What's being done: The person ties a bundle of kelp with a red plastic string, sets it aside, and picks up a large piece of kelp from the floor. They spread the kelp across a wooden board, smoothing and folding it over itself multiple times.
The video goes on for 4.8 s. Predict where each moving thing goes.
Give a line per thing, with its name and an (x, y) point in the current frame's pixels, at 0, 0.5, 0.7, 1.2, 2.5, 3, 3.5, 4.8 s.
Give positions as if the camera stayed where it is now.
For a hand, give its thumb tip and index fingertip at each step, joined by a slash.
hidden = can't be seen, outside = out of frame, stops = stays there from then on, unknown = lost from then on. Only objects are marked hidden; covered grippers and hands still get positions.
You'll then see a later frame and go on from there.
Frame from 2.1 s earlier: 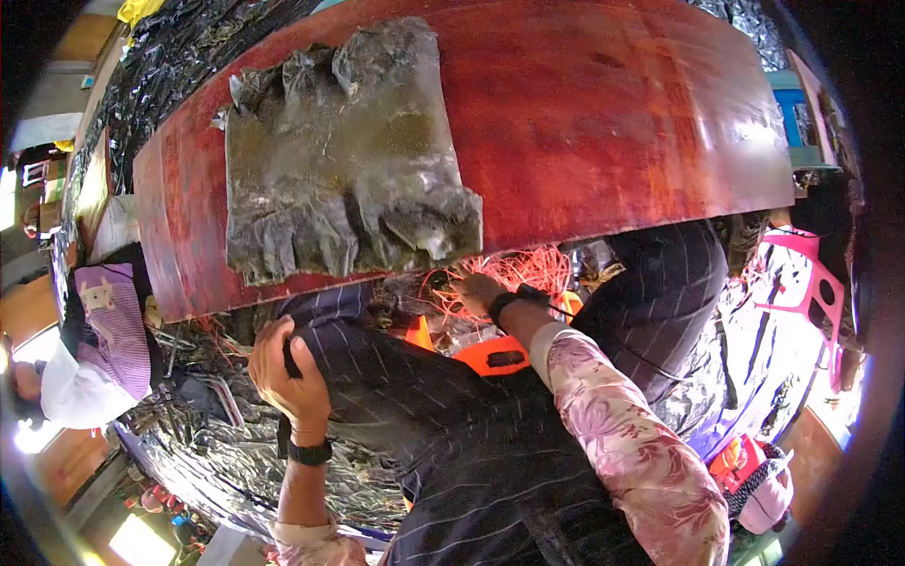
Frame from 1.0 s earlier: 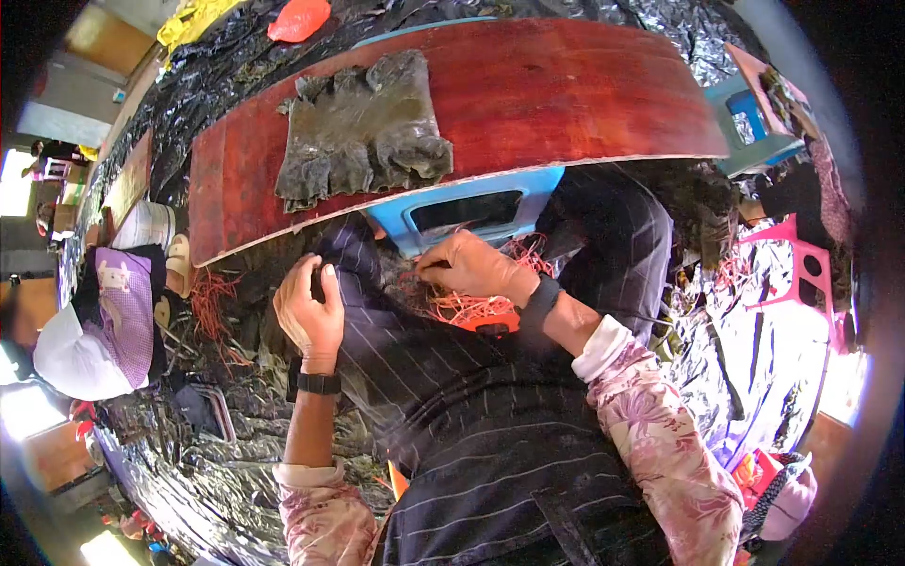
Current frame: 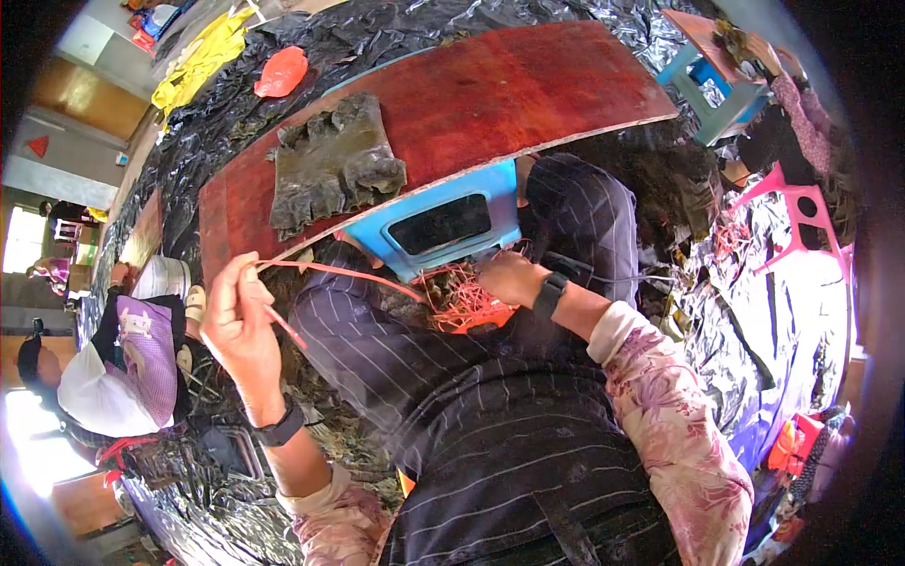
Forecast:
folded kelp bundle: (334, 166) (334, 166) (334, 166) (334, 166) (342, 167) (355, 182) stops
red plastic string: (346, 272) (305, 283) (339, 262) (420, 181) (271, 219) (402, 99) (385, 95) (268, 173)
left hand: (247, 271)/(251, 254) (219, 261)/(224, 241) (215, 294)/(224, 285) (371, 284)/(375, 287) (236, 187)/(251, 181) (232, 222)/(242, 221) (237, 267)/(245, 269) (239, 124)/(253, 125)
right hand: (492, 281)/(491, 280) (388, 328)/(376, 327) (469, 244)/(462, 256) (470, 65)/(476, 66) (374, 116)/(376, 117) (437, 78)/(437, 77) (413, 57)/(411, 58) (304, 162)/(306, 164)

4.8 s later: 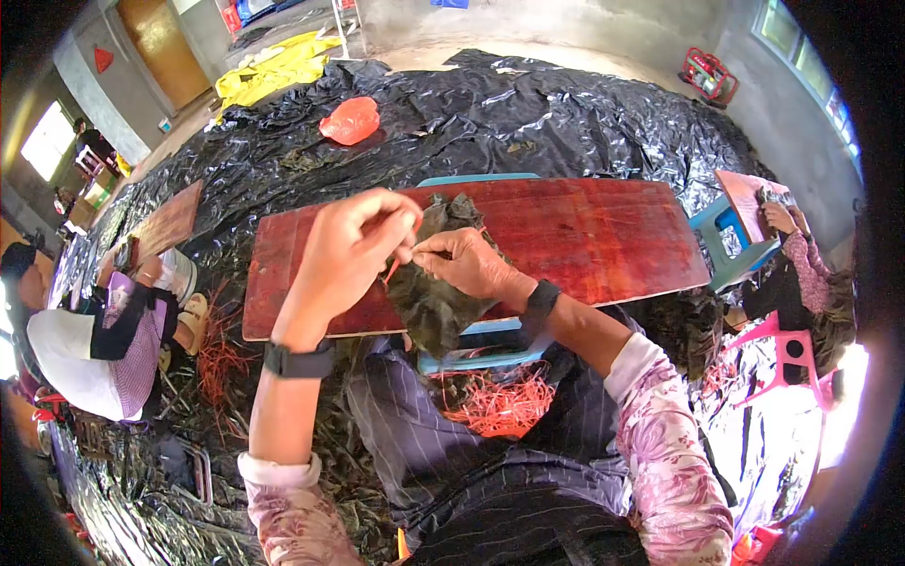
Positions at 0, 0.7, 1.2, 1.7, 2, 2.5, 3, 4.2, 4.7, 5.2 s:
red plastic string: (394, 265) (447, 230) (435, 235) (418, 231) (420, 235) (436, 247) (416, 238) (424, 287) stops
left hand: (411, 215)/(418, 221) (369, 161)/(363, 156) (405, 269)/(409, 264) (404, 253)/(411, 279) (408, 245)/(417, 261) (406, 258)/(402, 260) (403, 267)/(404, 260) (429, 334)/(425, 329) (414, 269)/(412, 241) (411, 271)/(406, 244)
right hand: (418, 259)/(416, 259) (421, 251)/(416, 266) (426, 245)/(416, 257) (420, 264)/(423, 256) (420, 267)/(420, 258) (429, 280)/(435, 278) (420, 260)/(418, 269) (420, 263)/(419, 265) (426, 275)/(422, 269) (425, 273)/(418, 266)

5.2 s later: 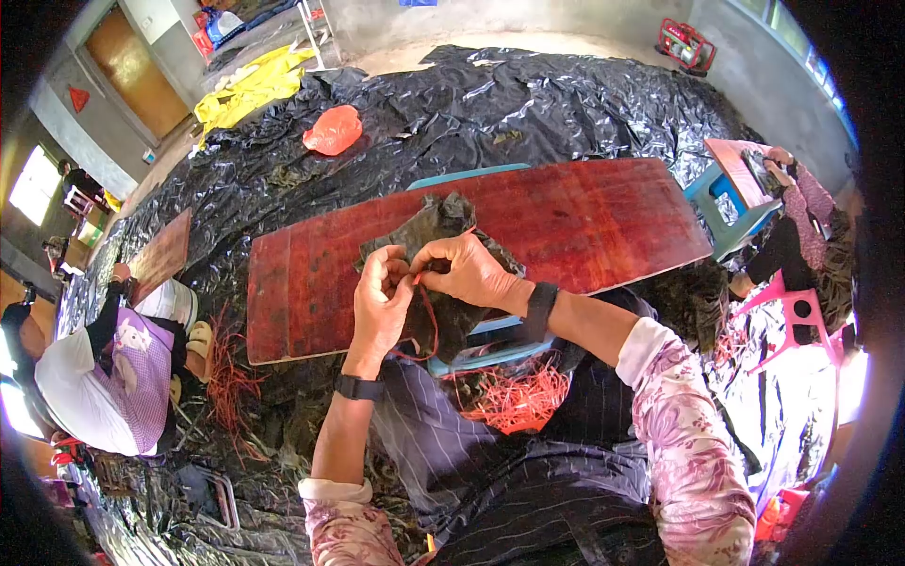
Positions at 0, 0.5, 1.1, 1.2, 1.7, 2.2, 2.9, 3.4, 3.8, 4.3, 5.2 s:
red plastic string: (423, 293) (427, 302) (434, 302) (438, 303) (439, 306) (438, 309) (417, 277) (444, 286) (444, 286) (444, 286) (440, 296)
left hand: (409, 277)/(401, 250) (411, 278)/(393, 250) (413, 273)/(391, 247) (417, 277)/(396, 250) (406, 270)/(414, 267) (405, 269)/(411, 271) (382, 265)/(391, 265) (430, 265)/(421, 229) (446, 277)/(429, 239) (442, 274)/(424, 241) (406, 270)/(392, 265)
right hand: (423, 278)/(416, 271) (422, 275)/(414, 262) (421, 274)/(418, 263) (422, 276)/(420, 266) (418, 272)/(416, 264) (419, 275)/(413, 269) (439, 287)/(440, 280) (470, 284)/(478, 239) (460, 296)/(477, 230) (497, 291)/(514, 231) (628, 342)/(630, 319)

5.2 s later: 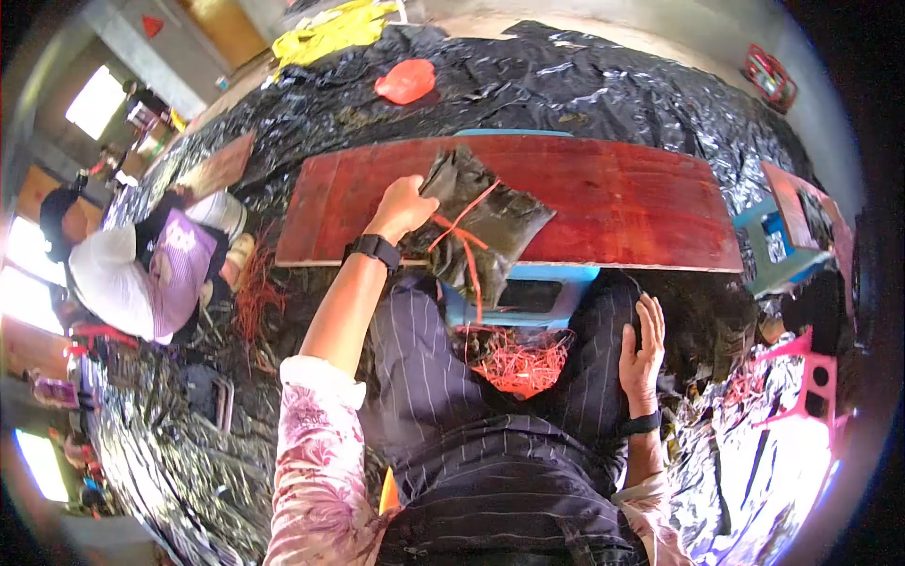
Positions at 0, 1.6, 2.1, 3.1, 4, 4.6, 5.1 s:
folded kelp bundle: (474, 224) (372, 504) (375, 479) stops
red plastic string: (455, 229) (388, 507) stops
large loose kelp piece: hidden (339, 418) (339, 418) (319, 383) (308, 399) (326, 367) (294, 341)
left hand: (433, 203)/(422, 197) (347, 497)/(349, 496) (325, 406)/(329, 412) (303, 408)/(304, 408) (273, 383)/(276, 383) (290, 365)/(286, 358) (268, 353)/(270, 353)

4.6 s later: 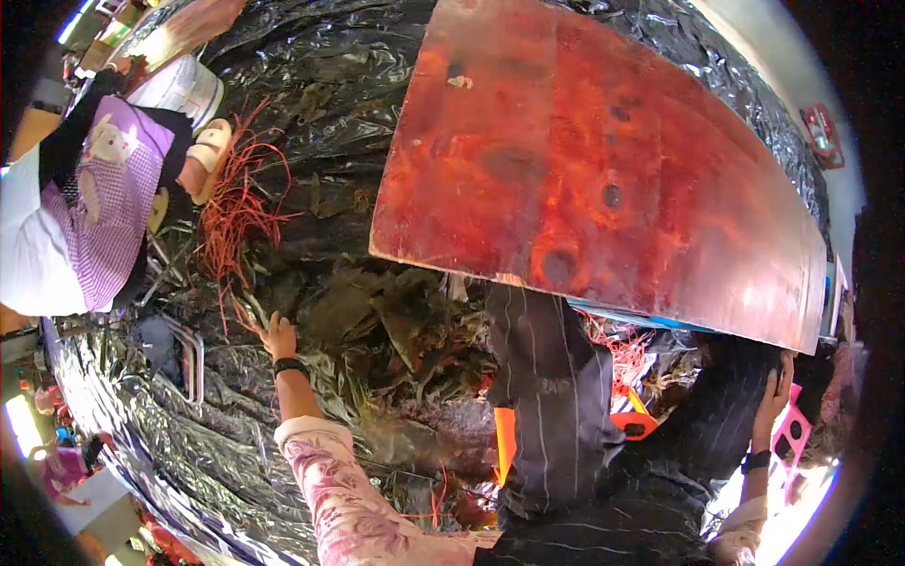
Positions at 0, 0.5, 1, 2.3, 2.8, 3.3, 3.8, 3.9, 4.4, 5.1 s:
large loose kelp piece: (332, 318) (310, 313) (364, 423) outside (557, 563) (748, 539) (711, 310) (735, 285) (674, 470) (674, 521)
left hand: (283, 317)/(276, 305) (270, 340)/(269, 331) (328, 459)/(315, 446) unknown
right hand: (775, 372)/(784, 354) (777, 370)/(786, 354) (772, 370)/(779, 353) outside (697, 541)/(681, 521) unknown

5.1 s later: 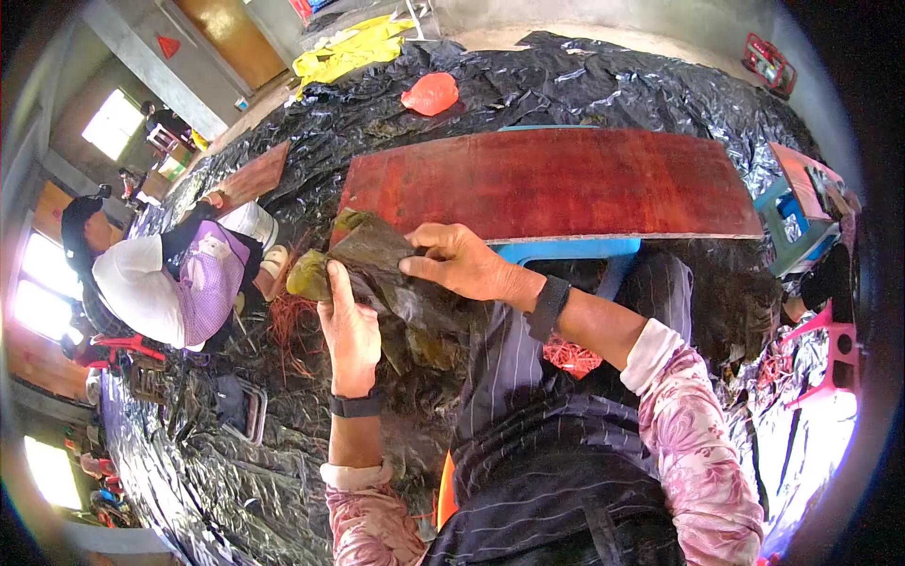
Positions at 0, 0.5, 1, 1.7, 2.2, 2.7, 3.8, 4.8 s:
large loose kelp piece: (385, 276) (384, 264) (427, 280) (460, 210) (398, 259) (337, 300) (422, 316) (523, 274)
left hand: (329, 261)/(344, 253) (331, 270)/(360, 257) (428, 283)/(399, 243) (452, 328)/(452, 317) (304, 324)/(310, 317) (211, 316)/(220, 301) (387, 323)/(330, 272) (494, 242)/(511, 251)
right hand: (401, 266)/(401, 256) (413, 255)/(424, 224) (428, 244)/(424, 263) (476, 127)/(428, 131) (489, 114)/(462, 113) (406, 237)/(404, 228) (388, 270)/(390, 282) (539, 239)/(531, 220)

